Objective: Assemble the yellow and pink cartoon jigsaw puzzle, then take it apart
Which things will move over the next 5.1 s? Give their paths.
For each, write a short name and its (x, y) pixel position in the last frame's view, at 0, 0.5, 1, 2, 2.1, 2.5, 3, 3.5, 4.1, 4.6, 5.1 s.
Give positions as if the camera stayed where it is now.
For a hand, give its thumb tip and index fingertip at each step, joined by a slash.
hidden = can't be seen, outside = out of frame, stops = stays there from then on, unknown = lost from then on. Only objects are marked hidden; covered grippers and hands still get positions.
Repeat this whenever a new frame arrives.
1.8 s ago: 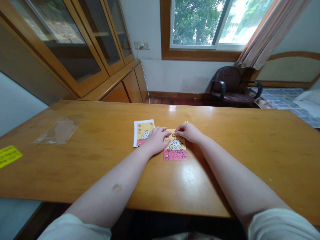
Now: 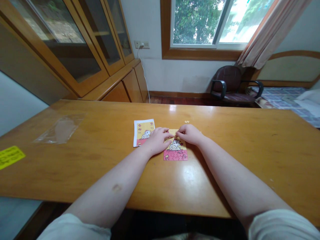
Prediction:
small yellow jigsaw piece: hidden hidden (200, 132) (179, 129) (178, 128) (176, 131) (177, 132) hidden hidden hidden hidden
small yellow jigsaw piece: (187, 122) (187, 122) (187, 122) (187, 122) (187, 122) (187, 122) (187, 122) (186, 123) (186, 124) (178, 132) (177, 132)
right hand: (177, 134)/(178, 137) (193, 120)/(191, 119) unknown

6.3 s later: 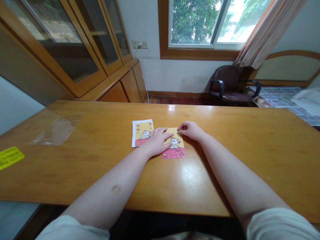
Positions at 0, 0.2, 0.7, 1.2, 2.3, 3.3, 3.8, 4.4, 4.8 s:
left hand: (172, 144)/(173, 135) (173, 144)/(173, 135) (174, 144)/(175, 135) (172, 144)/(169, 128) (175, 150)/(169, 130) (163, 135)/(159, 124) (175, 150)/(166, 130) (176, 151)/(166, 131) unknown
right hand: (178, 132)/(179, 132) (178, 133)/(178, 132) (177, 134)/(178, 133) (182, 129)/(181, 128) (177, 131)/(180, 135) (186, 131)/(187, 123) (185, 150)/(191, 128) unknown

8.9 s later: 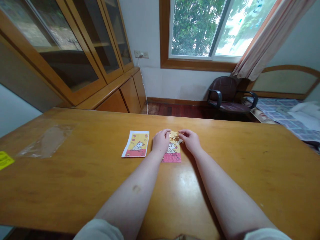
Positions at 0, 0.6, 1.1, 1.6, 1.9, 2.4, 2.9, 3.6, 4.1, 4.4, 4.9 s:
yellow and pink cartoon jigsaw puzzle: (172, 148) (174, 149) (172, 151) (172, 151) (172, 152) (172, 152) (172, 152) (173, 154) (173, 155) (173, 155) (170, 152)
left hand: (168, 133)/(171, 132) (172, 140)/(173, 134) (171, 140)/(173, 131) (171, 139)/(174, 135) (170, 140)/(175, 135) (170, 135)/(174, 132) (175, 136)/(178, 134) (176, 140)/(177, 137) (180, 147)/(179, 142) (178, 141)/(179, 142) (167, 134)/(169, 134)
right hand: (179, 135)/(178, 133) (175, 140)/(174, 133) (174, 141)/(174, 133) (177, 138)/(174, 137) (175, 141)/(173, 138) (177, 135)/(176, 138) (175, 137)/(175, 142) (186, 132)/(185, 137) (181, 132)/(181, 139) (181, 131)/(181, 138) (170, 154)/(170, 144)

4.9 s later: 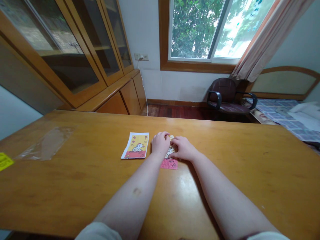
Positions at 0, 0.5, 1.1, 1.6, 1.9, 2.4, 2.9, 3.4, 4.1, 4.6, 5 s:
yellow and pink cartoon jigsaw puzzle: (170, 153) (172, 149) (172, 149) (175, 148) (176, 149) (176, 149) (176, 149) (176, 148) stops
left hand: (167, 136)/(169, 135) (164, 133)/(167, 131) (165, 133)/(168, 132) (172, 136)/(175, 134) (175, 136)/(176, 135) (175, 137)/(176, 134) (174, 137)/(175, 131) (174, 138)/(176, 134) (172, 137)/(173, 136) (182, 150)/(184, 147) (178, 142)/(179, 142)
right hand: (170, 156)/(170, 146) (173, 144)/(174, 142) (169, 153)/(172, 144) (177, 136)/(176, 138) (177, 135)/(176, 137) (178, 134)/(176, 136) (177, 135)/(176, 136) (179, 134)/(178, 135) (177, 136)/(176, 137) (186, 129)/(183, 134) (184, 130)/(180, 135)

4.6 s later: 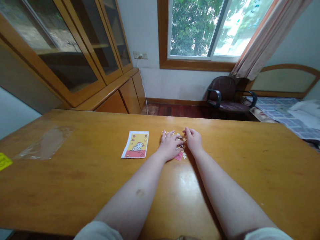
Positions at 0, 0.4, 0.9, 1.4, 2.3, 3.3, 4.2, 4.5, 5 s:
yellow and pink cartoon jigsaw puzzle: (178, 147) (178, 146) (175, 142) (176, 143) (177, 142) (175, 139) (176, 137) (177, 137) (178, 139)
left hand: (182, 149)/(184, 145) (178, 141)/(179, 140) (171, 134)/(173, 131) (173, 135)/(175, 131) (184, 150)/(183, 141) (175, 133)/(174, 130) (171, 134)/(173, 128) (171, 135)/(175, 129) (174, 134)/(175, 128)
right hand: (186, 127)/(183, 133) (184, 129)/(180, 134) (178, 134)/(177, 133) (175, 136)/(176, 135) (186, 129)/(183, 133) (175, 138)/(175, 140) (180, 134)/(178, 133) stops

